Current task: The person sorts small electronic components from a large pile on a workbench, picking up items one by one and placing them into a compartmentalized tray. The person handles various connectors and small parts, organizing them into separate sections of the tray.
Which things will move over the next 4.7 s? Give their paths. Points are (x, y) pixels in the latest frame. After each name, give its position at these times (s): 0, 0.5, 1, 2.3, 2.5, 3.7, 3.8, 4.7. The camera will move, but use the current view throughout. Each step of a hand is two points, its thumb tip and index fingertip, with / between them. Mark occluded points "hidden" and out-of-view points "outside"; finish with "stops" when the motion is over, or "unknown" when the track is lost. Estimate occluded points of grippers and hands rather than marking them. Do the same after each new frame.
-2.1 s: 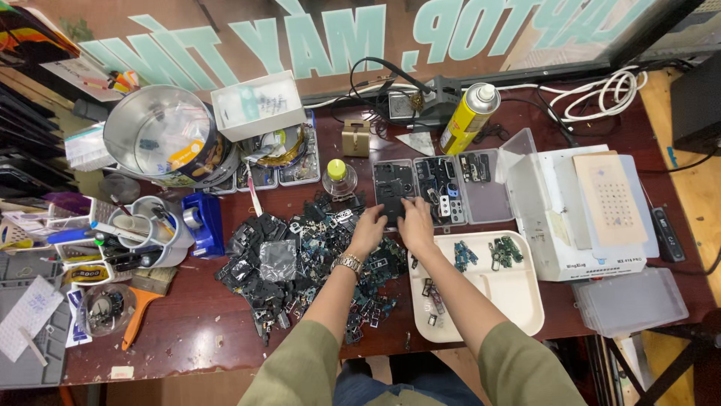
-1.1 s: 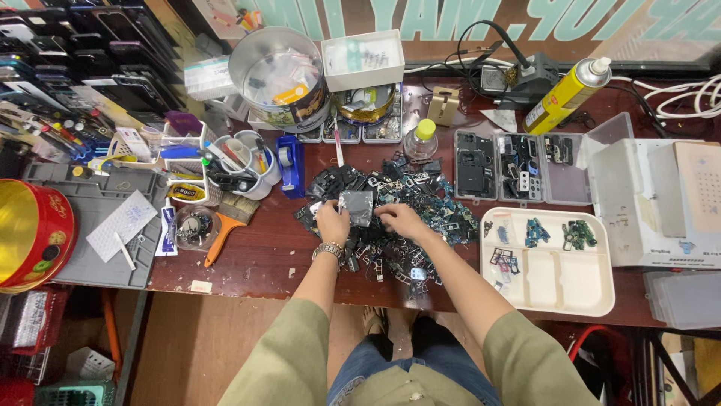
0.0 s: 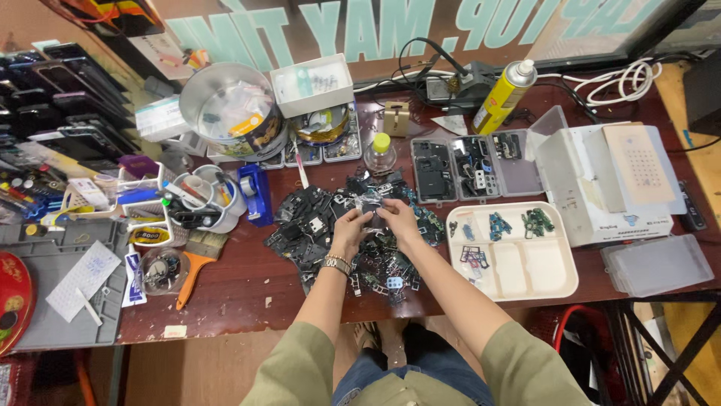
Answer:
small clear plastic bag: (370, 210) (426, 174) (420, 164) (430, 160) stops
black phone shield plate: hidden hidden hidden hidden (287, 232) (335, 195) (341, 194) (424, 157)
left hand: (370, 214)/(369, 212) (418, 196)/(412, 184) (414, 190)/(408, 178) (281, 235)/(277, 228) (280, 240)/(269, 236) (321, 204)/(325, 197) (329, 202)/(333, 198) (408, 190)/(406, 183)
right hand: (379, 210)/(382, 201) (436, 177)/(444, 165) (431, 186)/(421, 163) (325, 229)/(322, 222) (311, 240)/(303, 227) (355, 194)/(351, 186) (361, 192)/(358, 182) (430, 164)/(438, 151)

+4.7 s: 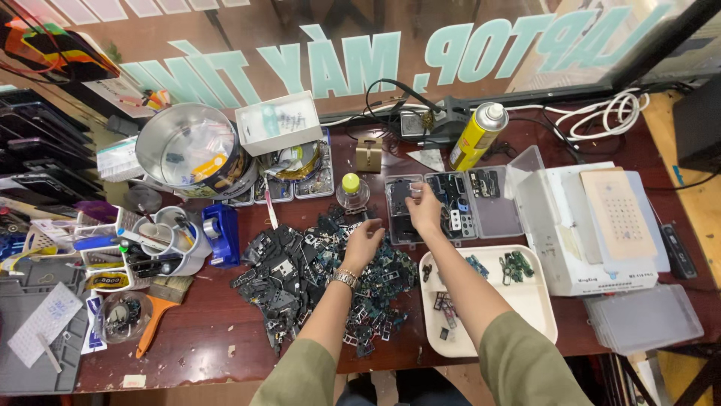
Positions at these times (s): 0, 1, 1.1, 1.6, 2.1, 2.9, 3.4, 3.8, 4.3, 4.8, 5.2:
tiny dark connector: hidden hidden hidden hidden hidden hidden (338, 265) (350, 239) (403, 225) (426, 206) hidden
left hand: (383, 230)/(382, 221) (328, 248)/(329, 242) (315, 255)/(316, 249) (281, 285)/(279, 283) (302, 275)/(305, 269) (324, 266)/(318, 268) (329, 264)/(321, 265) (342, 232)/(342, 232) (404, 219)/(403, 219) (389, 221)/(389, 220) (323, 243)/(325, 241)
right hand: (407, 201)/(416, 187) (345, 245)/(344, 235) (337, 252)/(335, 243) (313, 287)/(307, 280) (324, 255)/(319, 250) (346, 269)/(345, 266) (345, 264)/(344, 263) (357, 242)/(355, 241) (405, 224)/(405, 227) (423, 214)/(428, 204) (347, 258)/(346, 251)

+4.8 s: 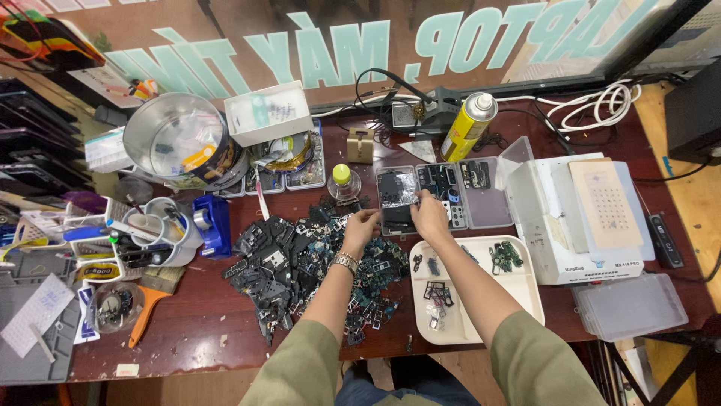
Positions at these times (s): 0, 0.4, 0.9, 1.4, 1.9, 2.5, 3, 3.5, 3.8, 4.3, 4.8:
black plate with graphite film: hidden hidden (282, 280) (274, 280) (283, 254) (311, 244) (323, 227) (347, 222) (363, 215) (387, 204) (396, 212)
small black camera bracket: hidden hidden hidden hidden hidden hidden (358, 225) (391, 178) (394, 187) hidden hidden
left hand: (379, 213)/(379, 213) (312, 234)/(314, 232) (260, 286)/(260, 282) (261, 279)/(264, 280) (274, 257)/(275, 243) (297, 235)/(307, 226) (335, 233)/(331, 226) (348, 221)/(348, 213) (362, 219)/(361, 208) (380, 209)/(379, 196) (386, 214)/(385, 202)
right hand: (412, 207)/(418, 197) (335, 249)/(334, 243) (298, 280)/(297, 275) (287, 283)/(288, 275) (297, 255)/(300, 243) (324, 261)/(315, 241) (350, 235)/(348, 218) (395, 177)/(393, 174) (395, 189)/(398, 183) (398, 207)/(396, 199) (411, 214)/(404, 199)

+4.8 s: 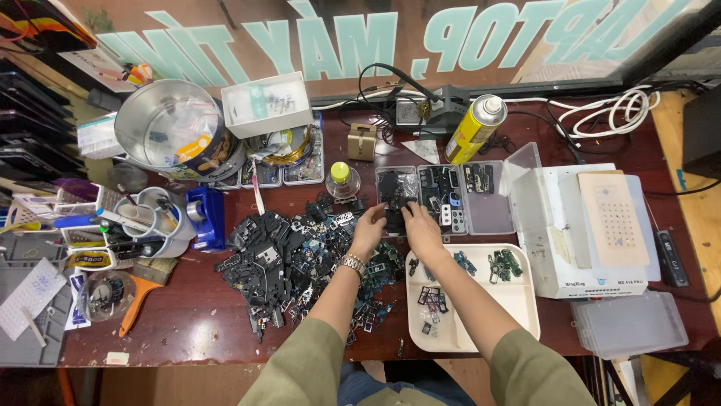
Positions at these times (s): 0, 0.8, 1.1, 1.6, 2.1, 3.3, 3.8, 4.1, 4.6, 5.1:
black and silver phone bracket: hidden hidden hidden (334, 256) (346, 249) (378, 227) (404, 213) (403, 212) hidden hidden
left hand: (383, 219)/(384, 206) (286, 248)/(289, 243) (286, 256)/(291, 251) (320, 254)/(324, 251) (337, 252)/(343, 248) (365, 231)/(368, 227) (389, 220)/(390, 214) (394, 216)/(395, 209) (342, 224)/(348, 221) (325, 256)/(328, 252)
right hand: (408, 222)/(403, 205) (330, 252)/(330, 243) (312, 281)/(322, 263) (344, 253)/(344, 243) (352, 243)/(351, 234) (387, 221)/(386, 218) (420, 211)/(421, 204) (410, 218)/(406, 202) (365, 230)/(362, 224) (340, 287)/(339, 266)

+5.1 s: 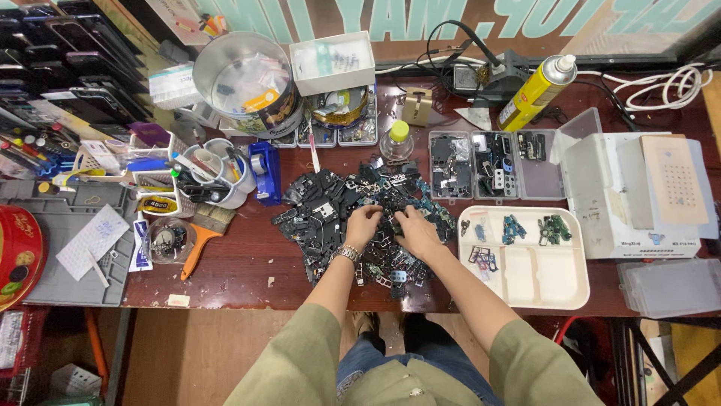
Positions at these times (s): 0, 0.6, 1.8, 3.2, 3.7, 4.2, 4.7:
small green circuit board: hidden (417, 211) (456, 198) hidden hidden hidden hidden
left hand: (379, 213)/(380, 210) (397, 216)/(397, 212) (450, 191)/(451, 191) (409, 197)/(414, 194) (363, 219)/(362, 213) (388, 224)/(391, 221) (413, 217)/(418, 216)
right hand: (397, 239)/(397, 220) (431, 216)/(434, 210) (469, 201)/(463, 192) (429, 216)/(428, 208) (406, 241)/(410, 223) (416, 235)/(417, 230) (426, 213)/(425, 202)

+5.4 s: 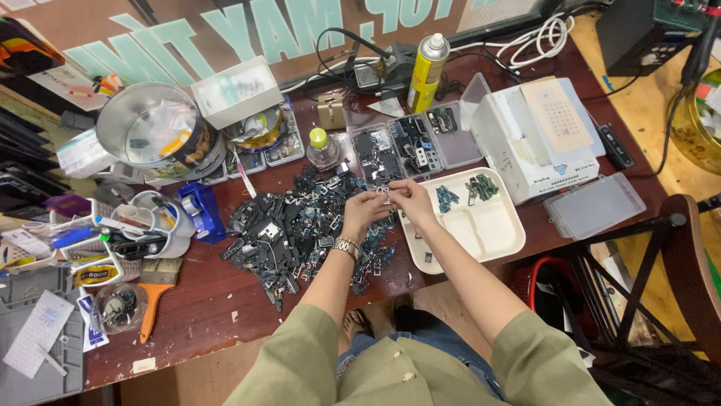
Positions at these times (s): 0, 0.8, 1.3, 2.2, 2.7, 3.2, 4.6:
small silver metal frame: (383, 194) (409, 210) hidden hidden hidden hidden hidden
dark square camera lens frame: hidden hidden hidden (337, 246) (360, 202) (400, 196) (403, 146)
left hand: (382, 195)/(384, 196) (374, 211)/(379, 209) (314, 234)/(315, 231) (334, 251)/(330, 246) (351, 212)/(351, 202) (390, 199)/(390, 195) (399, 157)/(396, 150)
right hand: (392, 193)/(391, 186) (411, 211)/(408, 206) (343, 247)/(338, 239) (351, 222)/(351, 219) (370, 206)/(370, 201) (404, 200)/(408, 194) (405, 145)/(406, 134)

